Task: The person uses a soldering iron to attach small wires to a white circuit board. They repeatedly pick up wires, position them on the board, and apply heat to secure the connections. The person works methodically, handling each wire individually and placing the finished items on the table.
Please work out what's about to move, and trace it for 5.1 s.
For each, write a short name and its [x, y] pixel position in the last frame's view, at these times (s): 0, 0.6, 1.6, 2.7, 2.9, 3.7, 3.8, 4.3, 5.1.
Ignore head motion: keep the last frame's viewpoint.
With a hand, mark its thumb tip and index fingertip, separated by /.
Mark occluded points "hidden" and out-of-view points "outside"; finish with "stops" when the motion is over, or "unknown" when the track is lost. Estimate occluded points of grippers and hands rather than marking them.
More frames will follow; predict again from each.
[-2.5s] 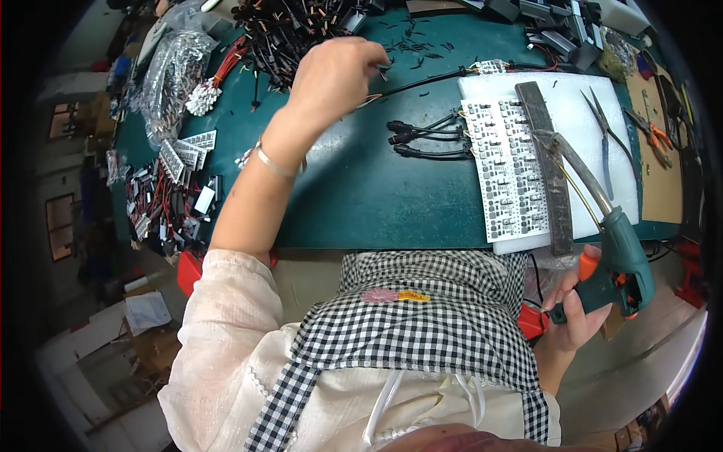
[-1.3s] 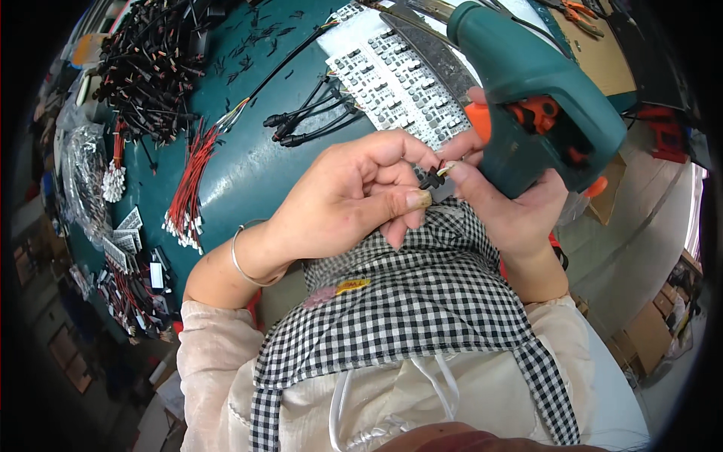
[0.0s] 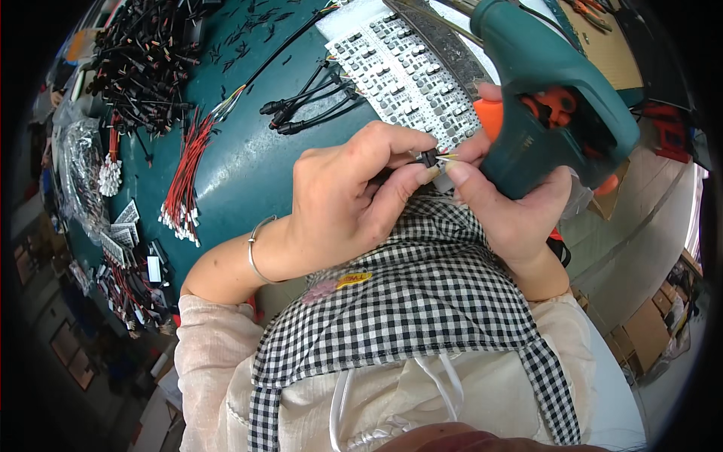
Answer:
green soldering gun with orange trigger: [531, 62] [578, 103] [544, 154] [570, 125] [564, 129] [539, 152] [538, 152] [535, 142] [581, 132]
left hand: [420, 170]/[422, 144] [374, 129]/[373, 115] [354, 111]/[349, 107] stops
right hand: [457, 171]/[478, 103] [504, 179]/[541, 115] [516, 236]/[536, 174] [546, 214]/[551, 151] [544, 216]/[551, 151] [515, 238]/[540, 178] [513, 237]/[539, 178] [518, 230]/[537, 179] [564, 225]/[565, 153]

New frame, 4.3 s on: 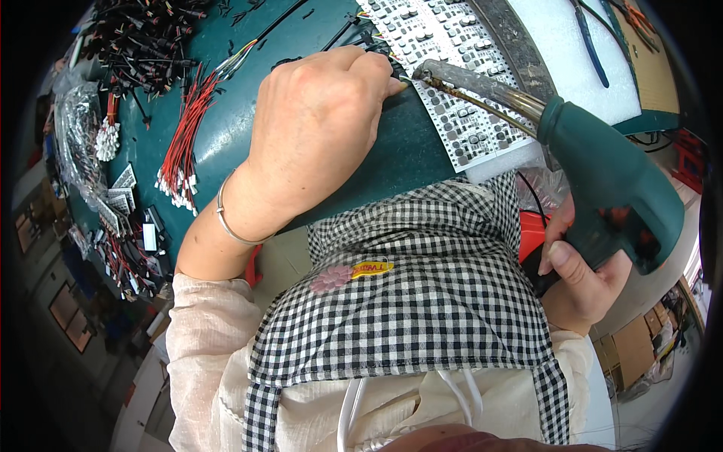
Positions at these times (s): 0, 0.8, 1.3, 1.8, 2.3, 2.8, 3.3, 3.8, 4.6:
green soldering gun with orange trigger: [582, 150] [632, 155] [631, 167] [613, 185] [604, 184] [587, 176] [577, 178] [587, 177] [627, 173]
short black connector cable: hidden hidden [371, 79] [387, 82] [387, 83] [386, 87] [385, 91] [383, 93] [355, 80]
left hand: [384, 83]/[380, 79] [383, 84]/[379, 77] [396, 85]/[385, 68] [404, 85]/[386, 72] [403, 83]/[378, 77] [404, 83]/[379, 85] [403, 81]/[381, 85] [404, 83]/[383, 84] [384, 86]/[380, 70]
right hand: [550, 243]/[574, 188] [601, 251]/[607, 168] [594, 256]/[603, 179] [571, 268]/[589, 199] [550, 268]/[576, 199] [538, 258]/[557, 211] [526, 260]/[556, 211] [540, 254]/[569, 201] [575, 258]/[595, 185]

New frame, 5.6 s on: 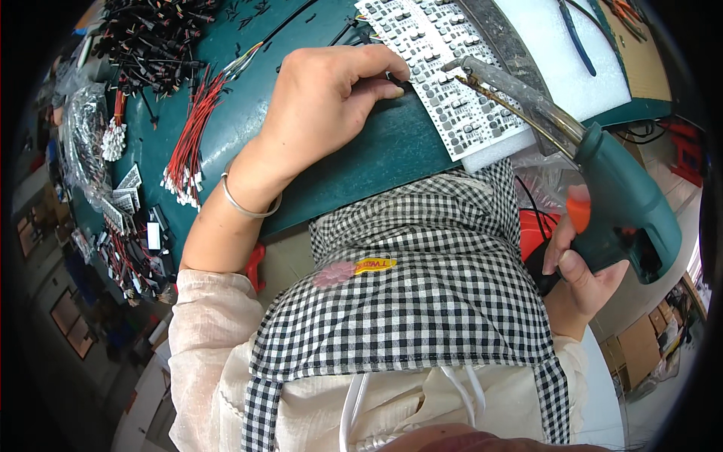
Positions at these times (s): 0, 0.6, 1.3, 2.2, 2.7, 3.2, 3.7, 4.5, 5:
green soldering gun with orange trigger: [609, 169] [571, 168] [566, 163] [667, 153] [623, 104] [610, 98] [625, 97] [609, 49] [599, 52]
short black connector cable: [373, 79] [387, 83] [393, 90] [365, 96] [350, 100] stops
short black connector cable: hidden hidden hidden hidden hidden hidden [243, 15] [497, 151] [493, 137]
left hand: [388, 88]/[396, 71] [388, 90]/[399, 74] [392, 91]/[404, 79] [391, 91]/[402, 81] [280, 87]/[280, 68] [183, 47]/[168, 63] outside [486, 167]/[491, 172] [492, 140]/[490, 141]
right hand: [566, 246]/[585, 181] [526, 249]/[551, 196] [527, 241]/[546, 198] [601, 220]/[633, 154] [577, 182]/[592, 114] [570, 180]/[585, 113] [578, 179]/[593, 111] [531, 139]/[556, 67] [517, 150]/[548, 73]

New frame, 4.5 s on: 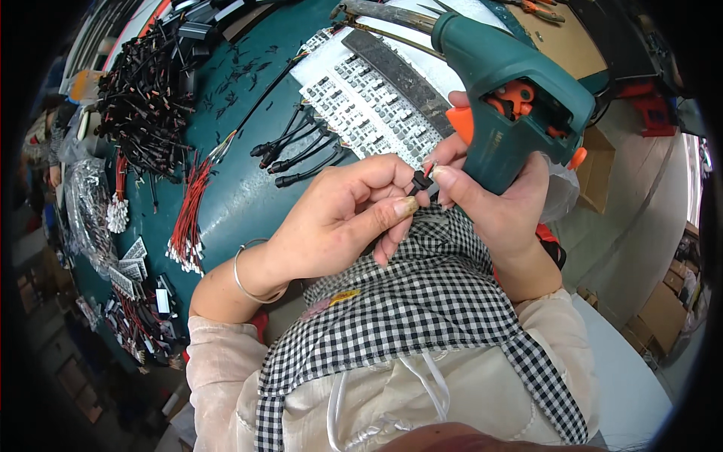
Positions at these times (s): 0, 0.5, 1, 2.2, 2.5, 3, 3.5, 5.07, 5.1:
green soldering gun with orange trigger: [493, 62] [487, 69] [496, 71] [515, 89] [511, 76] [493, 99] [552, 172] [511, 170] [511, 169]
short black connector cable: [417, 185] [413, 176] [409, 171] [420, 194] [418, 181] [390, 159] [327, 179] [352, 156] [352, 156]
left hand: [410, 200]/[419, 203] [410, 178]/[414, 179] [408, 176]/[406, 165] [415, 173]/[428, 184] [415, 187]/[414, 164] [386, 164]/[381, 145] [343, 172]/[338, 159] [350, 167]/[346, 155] [350, 167]/[346, 155]
right hand: [442, 167]/[455, 99] [438, 179]/[450, 107] [438, 178]/[460, 100] [439, 196]/[453, 112] [444, 182]/[465, 108] [439, 186]/[451, 131] [523, 248]/[528, 182] [492, 245]/[509, 193] [492, 245]/[509, 193]

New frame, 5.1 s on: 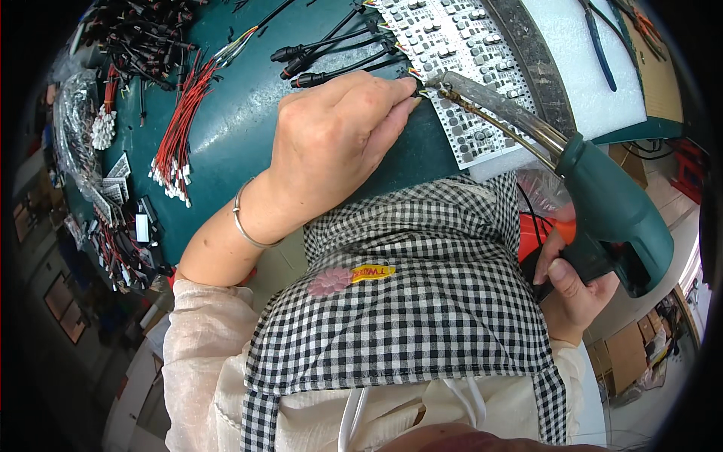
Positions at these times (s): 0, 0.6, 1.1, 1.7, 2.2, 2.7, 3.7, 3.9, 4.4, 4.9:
green soldering gun with orange trigger: [594, 183] [626, 181] [618, 199] [614, 199] [614, 199] [601, 194] [610, 188] [603, 186] [643, 184] [642, 192]
short black connector cable: [415, 90] [412, 93] [414, 95] [416, 96] [407, 92] [421, 101] [419, 102] [421, 102] [421, 101] [394, 88]
left hand: [406, 103]/[409, 86] [403, 104]/[405, 88] [405, 106]/[411, 90] [402, 103]/[414, 87] [400, 96]/[411, 75] [391, 100]/[418, 86] [387, 100]/[416, 86] [389, 98]/[417, 87] [393, 100]/[416, 86] [401, 91]/[404, 79]
right hand: [551, 262]/[576, 203] [582, 269]/[595, 196] [579, 273]/[592, 209] [573, 269]/[588, 215] [574, 270]/[588, 218] [556, 273]/[580, 217] [574, 269]/[588, 210] [561, 269]/[579, 220] [601, 272]/[605, 190] [602, 276]/[608, 197]

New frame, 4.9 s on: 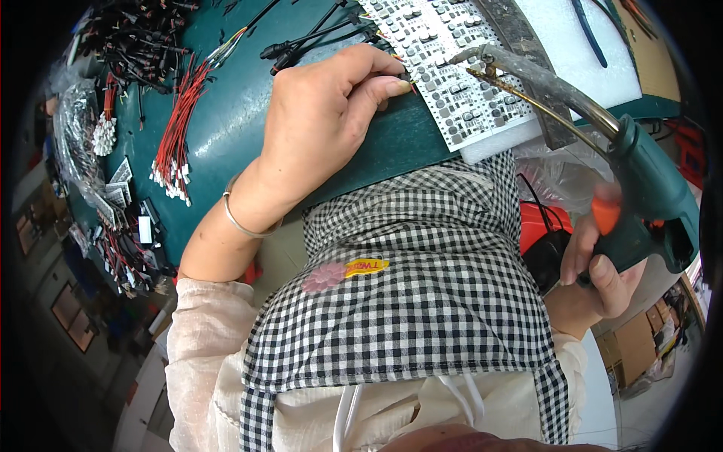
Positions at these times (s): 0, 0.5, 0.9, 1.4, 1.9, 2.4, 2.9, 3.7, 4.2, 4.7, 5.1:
green soldering gun with orange trigger: [642, 167] [642, 192] [638, 197] [607, 194] [590, 189] [600, 191] [580, 196] [639, 175] [636, 181] stops
short black connector cable: [382, 77] [382, 93] [387, 91] [391, 94] [401, 90] [401, 89] [405, 89] [373, 94] [403, 84] [375, 94] [375, 94]
left hand: [389, 80]/[392, 68] [405, 91]/[401, 65] [408, 90]/[393, 77] [398, 95]/[392, 87] [392, 92]/[398, 83] [393, 92]/[400, 83] [394, 91]/[400, 81] [397, 96]/[390, 77] [395, 95]/[389, 87] [391, 96]/[386, 86] [402, 87]/[406, 78]
right hand: [606, 256]/[608, 176] [599, 269]/[606, 193] [592, 275]/[597, 197] [557, 263]/[573, 208] [538, 262]/[559, 212] [541, 266]/[560, 224] [530, 265]/[556, 224] [586, 260]/[599, 178] [584, 261]/[597, 184] stops

